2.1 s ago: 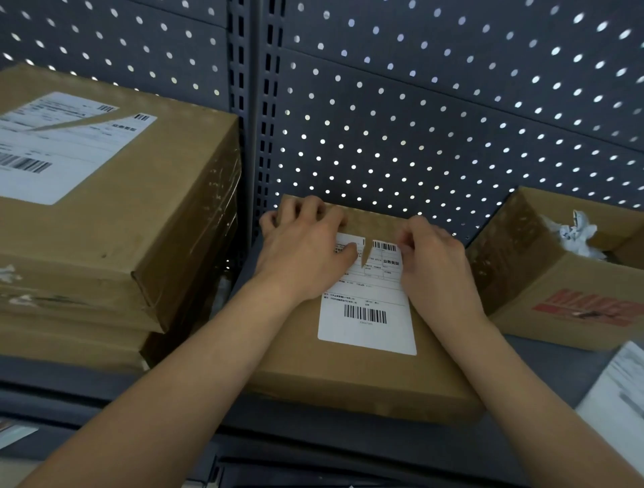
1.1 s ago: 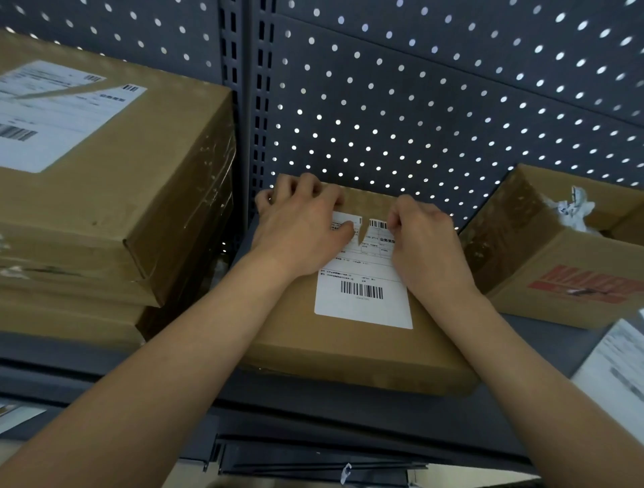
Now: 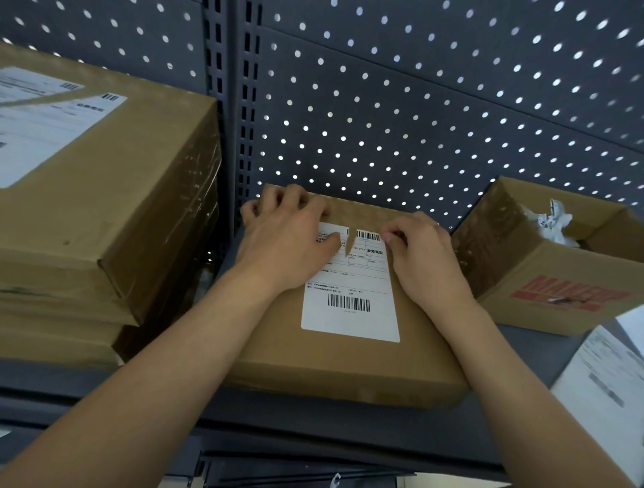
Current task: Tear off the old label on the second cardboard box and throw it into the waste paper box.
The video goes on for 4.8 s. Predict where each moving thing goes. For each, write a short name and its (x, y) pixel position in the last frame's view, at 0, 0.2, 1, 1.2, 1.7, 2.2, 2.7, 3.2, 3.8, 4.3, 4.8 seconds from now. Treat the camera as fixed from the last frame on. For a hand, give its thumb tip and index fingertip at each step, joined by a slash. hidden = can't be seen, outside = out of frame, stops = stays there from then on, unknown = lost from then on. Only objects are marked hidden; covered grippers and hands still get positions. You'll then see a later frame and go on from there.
right hand: (391, 230)/(381, 234) (393, 231)/(382, 237) (397, 238)/(384, 236) (399, 236)/(387, 238) (394, 229)/(382, 228) (388, 225)/(386, 234) (393, 231)/(388, 231) (387, 230)/(384, 237) (378, 228)/(384, 212) (389, 229)/(383, 236) (376, 230)/(374, 228)

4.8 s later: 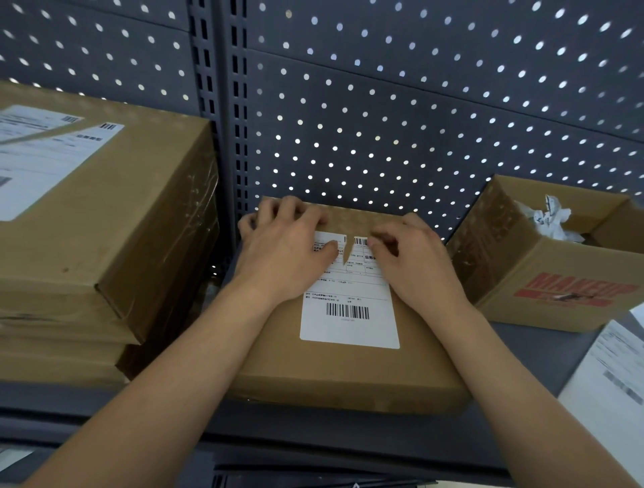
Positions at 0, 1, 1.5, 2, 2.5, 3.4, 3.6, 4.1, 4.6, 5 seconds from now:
right hand: (373, 237)/(372, 235) (375, 236)/(372, 243) (365, 258)/(365, 263) (362, 260)/(361, 266) (356, 276)/(356, 283) (369, 285)/(365, 285) (369, 280)/(367, 268) (378, 279)/(374, 265) (381, 284)/(373, 278) (380, 287)/(371, 285)

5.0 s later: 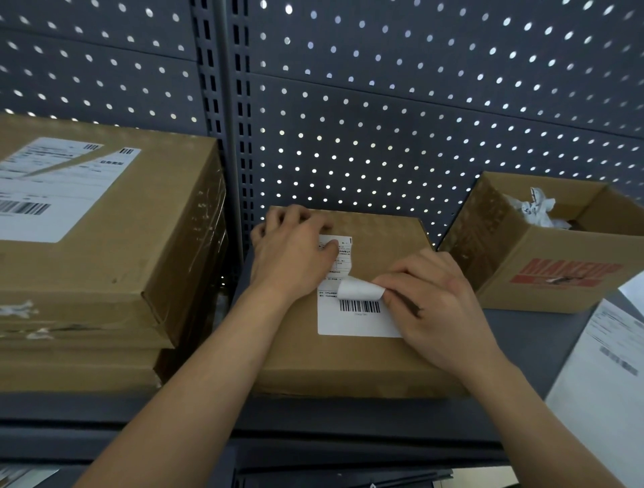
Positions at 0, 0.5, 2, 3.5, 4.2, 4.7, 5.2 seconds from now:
white shipping label with barcode: (359, 303) (354, 308) (339, 328) (332, 367) (324, 372) (326, 385) (327, 405)
right hand: (387, 282)/(379, 281) (385, 291)/(376, 291) (364, 325)/(354, 330) (350, 372)/(350, 379) (342, 381)/(341, 383) (345, 394)/(343, 396) (349, 410)/(343, 414)

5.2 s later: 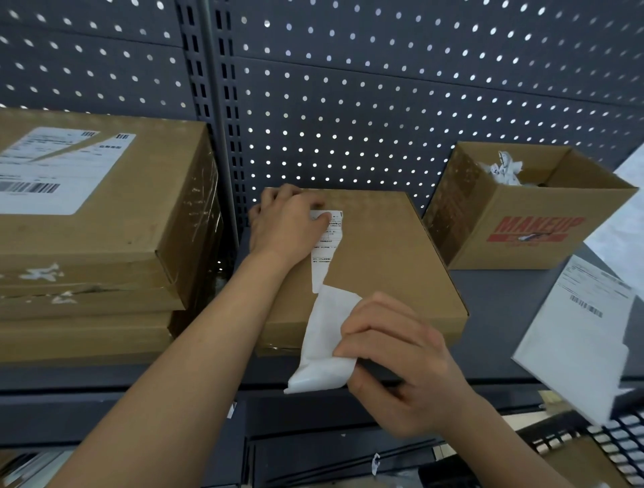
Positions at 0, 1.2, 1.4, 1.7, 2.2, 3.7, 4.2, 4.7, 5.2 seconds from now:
white shipping label with barcode: (325, 343) (347, 328) (392, 253) (426, 228) (380, 196) (363, 184) (356, 192) (335, 206) hidden
left hand: (328, 209)/(324, 195) (327, 213)/(322, 198) (325, 214)/(323, 196) (326, 213)/(324, 194) (322, 211)/(324, 193) (301, 202)/(307, 201) (282, 207)/(295, 191) (282, 210)/(294, 192) (289, 204)/(294, 192)
right hand: (344, 345)/(340, 351) (373, 308)/(367, 302) (410, 255)/(405, 239) (454, 208)/(423, 212) (382, 192)/(377, 197) (354, 181)/(346, 155) (331, 187)/(325, 179) (316, 208)/(307, 202) (310, 206)/(305, 209)

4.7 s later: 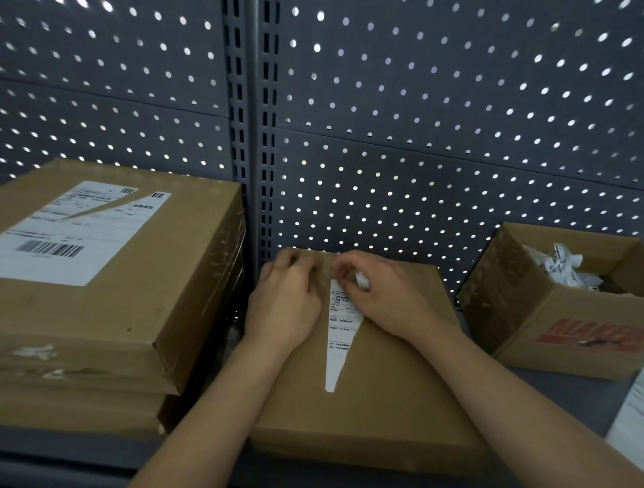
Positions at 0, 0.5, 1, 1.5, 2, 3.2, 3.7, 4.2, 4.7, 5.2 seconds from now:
right hand: (341, 280)/(331, 273) (334, 276)/(329, 278) (337, 276)/(332, 279) (337, 275)/(332, 279) (339, 282)/(338, 285) (335, 279)/(332, 280) (336, 279)/(334, 281) (336, 277)/(330, 279) stops

